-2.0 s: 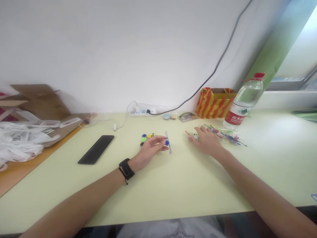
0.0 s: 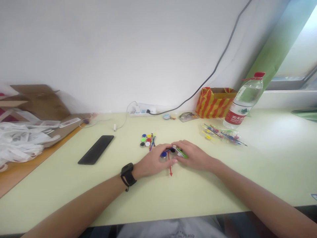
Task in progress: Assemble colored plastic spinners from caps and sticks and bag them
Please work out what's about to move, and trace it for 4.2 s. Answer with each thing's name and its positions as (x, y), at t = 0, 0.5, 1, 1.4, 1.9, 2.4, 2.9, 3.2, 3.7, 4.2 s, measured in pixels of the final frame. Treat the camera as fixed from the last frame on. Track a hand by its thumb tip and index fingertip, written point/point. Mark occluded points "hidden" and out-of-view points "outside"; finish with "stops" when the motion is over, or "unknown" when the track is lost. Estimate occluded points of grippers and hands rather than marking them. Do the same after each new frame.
red plastic spinner: (170, 165) (163, 162) (164, 160) (164, 159) (164, 161) (165, 160) (164, 160) (161, 161) stops
green plastic spinner: (183, 154) (185, 155) (186, 157) (185, 152) (181, 155) (181, 155) (177, 159) (185, 159) stops
white plastic spinner: (179, 153) (181, 156) (180, 157) (180, 156) (177, 159) stops
black plastic spinner: (173, 150) (175, 155) (173, 158) (174, 157) hidden hidden hidden (170, 160) stops
yellow plastic spinner: (208, 138) (208, 138) (208, 138) (208, 138) (199, 140) (191, 143) (179, 155) stops
left hand: (174, 161)/(175, 147) (168, 167)/(179, 147) (175, 164)/(181, 151) (174, 160)/(181, 152) (175, 163)/(181, 153) (174, 162)/(182, 150) (175, 163)/(180, 151) (171, 152)/(174, 135) (162, 105)/(161, 107) (163, 99)/(163, 99)
right hand: (177, 158)/(171, 149) (180, 161)/(174, 147) (182, 165)/(173, 146) (184, 158)/(184, 154) (196, 136)/(198, 133) (188, 145)/(184, 143) (177, 165)/(173, 157) (181, 148)/(178, 144) (185, 121)/(181, 119) (188, 112)/(184, 111)

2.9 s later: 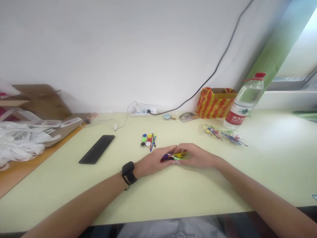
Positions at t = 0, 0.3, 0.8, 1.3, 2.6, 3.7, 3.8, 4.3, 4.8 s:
green plastic spinner: (177, 159) (185, 160) stops
clear plastic bag: hidden hidden hidden (164, 104) (178, 136) (169, 136) (171, 136) (167, 156) (160, 129)
left hand: (176, 162)/(180, 151) (172, 151)/(174, 135) (162, 105)/(161, 107) (164, 99)/(164, 99) (173, 149)/(172, 158) (167, 144)/(169, 146) (167, 146)/(167, 154) (168, 154)/(166, 160) (166, 131)/(167, 133)
right hand: (178, 165)/(173, 157) (182, 148)/(179, 144) (186, 121)/(181, 119) (189, 112)/(184, 111) (186, 142)/(185, 139) (183, 151)/(182, 143) (184, 147)/(184, 138) (180, 137)/(179, 126) (173, 127)/(163, 127)

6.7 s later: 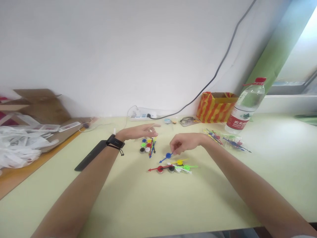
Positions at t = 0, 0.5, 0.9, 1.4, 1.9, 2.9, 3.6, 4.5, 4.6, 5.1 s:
blue plastic spinner: (168, 155) (187, 112) (174, 125) (160, 133) (160, 133) (162, 135) (162, 142) (152, 132) stops
yellow plastic spinner: (180, 162) (180, 162) (180, 162) (180, 162) (180, 162) (173, 122) (167, 137) (156, 130) stops
clear plastic bag: (156, 134) (160, 134) (163, 133) (161, 133) (159, 134) (161, 136) (164, 140) (151, 134) stops
left hand: (157, 135)/(161, 126) (157, 130)/(166, 129) (162, 133)/(170, 129) (160, 132)/(169, 129) (158, 129)/(168, 127) (160, 131)/(171, 131) (167, 137)/(177, 134) (152, 126)/(162, 125) stops
right hand: (175, 157)/(176, 157) (193, 112)/(190, 111) (178, 122)/(176, 122) (184, 123)/(185, 125) (190, 167)/(188, 162) (178, 120)/(176, 120) (176, 128)/(173, 125) (167, 154)/(173, 149) (165, 153)/(168, 146) (164, 156)/(165, 134)

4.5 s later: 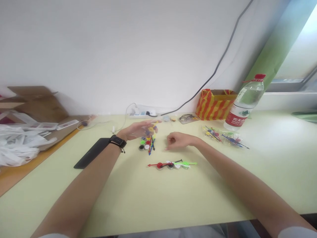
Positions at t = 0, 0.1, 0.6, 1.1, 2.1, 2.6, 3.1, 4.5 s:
blue plastic spinner: (151, 130) (150, 130) (151, 130) (150, 129) (152, 129) (156, 131) (150, 139) hidden
green plastic spinner: (186, 163) (186, 163) (186, 163) (186, 163) (186, 163) (186, 163) (186, 163) (201, 112)
white plastic spinner: (177, 165) (177, 165) (177, 165) (177, 165) (177, 165) (177, 165) (177, 165) (200, 98)
black plastic spinner: (170, 165) (170, 165) (170, 165) (170, 165) (170, 165) (170, 165) (170, 165) (202, 92)
yellow plastic spinner: (155, 128) (154, 128) (154, 128) (153, 127) (156, 127) (161, 129) (152, 133) (170, 136)
clear plastic bag: (150, 131) (150, 131) (150, 131) (149, 130) (152, 130) (156, 131) (150, 138) (177, 142)
left hand: (151, 123)/(161, 123) (150, 122)/(160, 122) (150, 123)/(160, 123) (148, 121)/(160, 121) (150, 119)/(162, 123) (157, 121)/(168, 125) (151, 123)/(158, 126) (181, 143)/(175, 138)
right hand: (166, 151)/(172, 147) (164, 150)/(167, 143) (163, 153)/(164, 131) (178, 129)/(177, 139) unknown

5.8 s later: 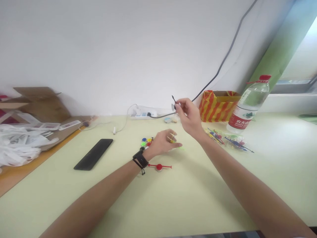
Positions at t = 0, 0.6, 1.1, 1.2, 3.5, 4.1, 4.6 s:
red plastic spinner: (159, 167) (159, 167) (159, 167) (159, 167) (159, 167) (157, 172) (157, 143)
black plastic spinner: (176, 106) (175, 109) (179, 114) (178, 119) (177, 143) (175, 144) hidden
left hand: (184, 146)/(177, 137) (183, 146)/(176, 138) (180, 145)/(177, 136) (179, 143)/(177, 136) (177, 150)/(177, 143) (175, 151)/(175, 144) (173, 148)/(171, 144)
right hand: (177, 104)/(177, 106) (175, 106)/(177, 108) (180, 117)/(182, 119) (180, 120)/(181, 122) (180, 183)/(175, 182) (162, 170)/(162, 174) (164, 137)/(159, 142)

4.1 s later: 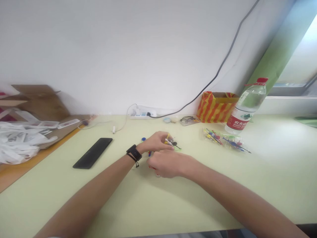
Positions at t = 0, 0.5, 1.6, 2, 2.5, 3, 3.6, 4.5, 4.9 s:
red plastic spinner: (156, 171) (157, 142) (176, 128) (174, 143) (176, 145) (176, 163) stops
green plastic spinner: hidden hidden hidden hidden (175, 151) (174, 175) stops
white plastic spinner: (170, 141) hidden (172, 143) (171, 143) (172, 146) (172, 166) (171, 163) stops
black plastic spinner: (174, 143) hidden (176, 145) (177, 146) (177, 149) (178, 171) stops
yellow plastic spinner: hidden hidden hidden hidden (168, 147) (166, 168) stops
clear plastic bag: (171, 142) hidden (173, 144) (173, 144) (174, 147) (174, 164) stops
left hand: (174, 150)/(174, 143) (172, 147)/(170, 144) (180, 150)/(175, 146) (180, 151)/(177, 145) (176, 139)/(176, 139) (177, 154)/(176, 154) (171, 148)/(171, 149) (166, 145)/(168, 143) (167, 144)/(166, 144)
right hand: (161, 169)/(161, 172) (164, 136)/(159, 141) (175, 124)/(175, 128) (172, 129)/(173, 135) (183, 132)/(182, 134) (182, 148)/(180, 145) (182, 148)/(181, 144) (187, 145)/(181, 143) (184, 147)/(181, 145)

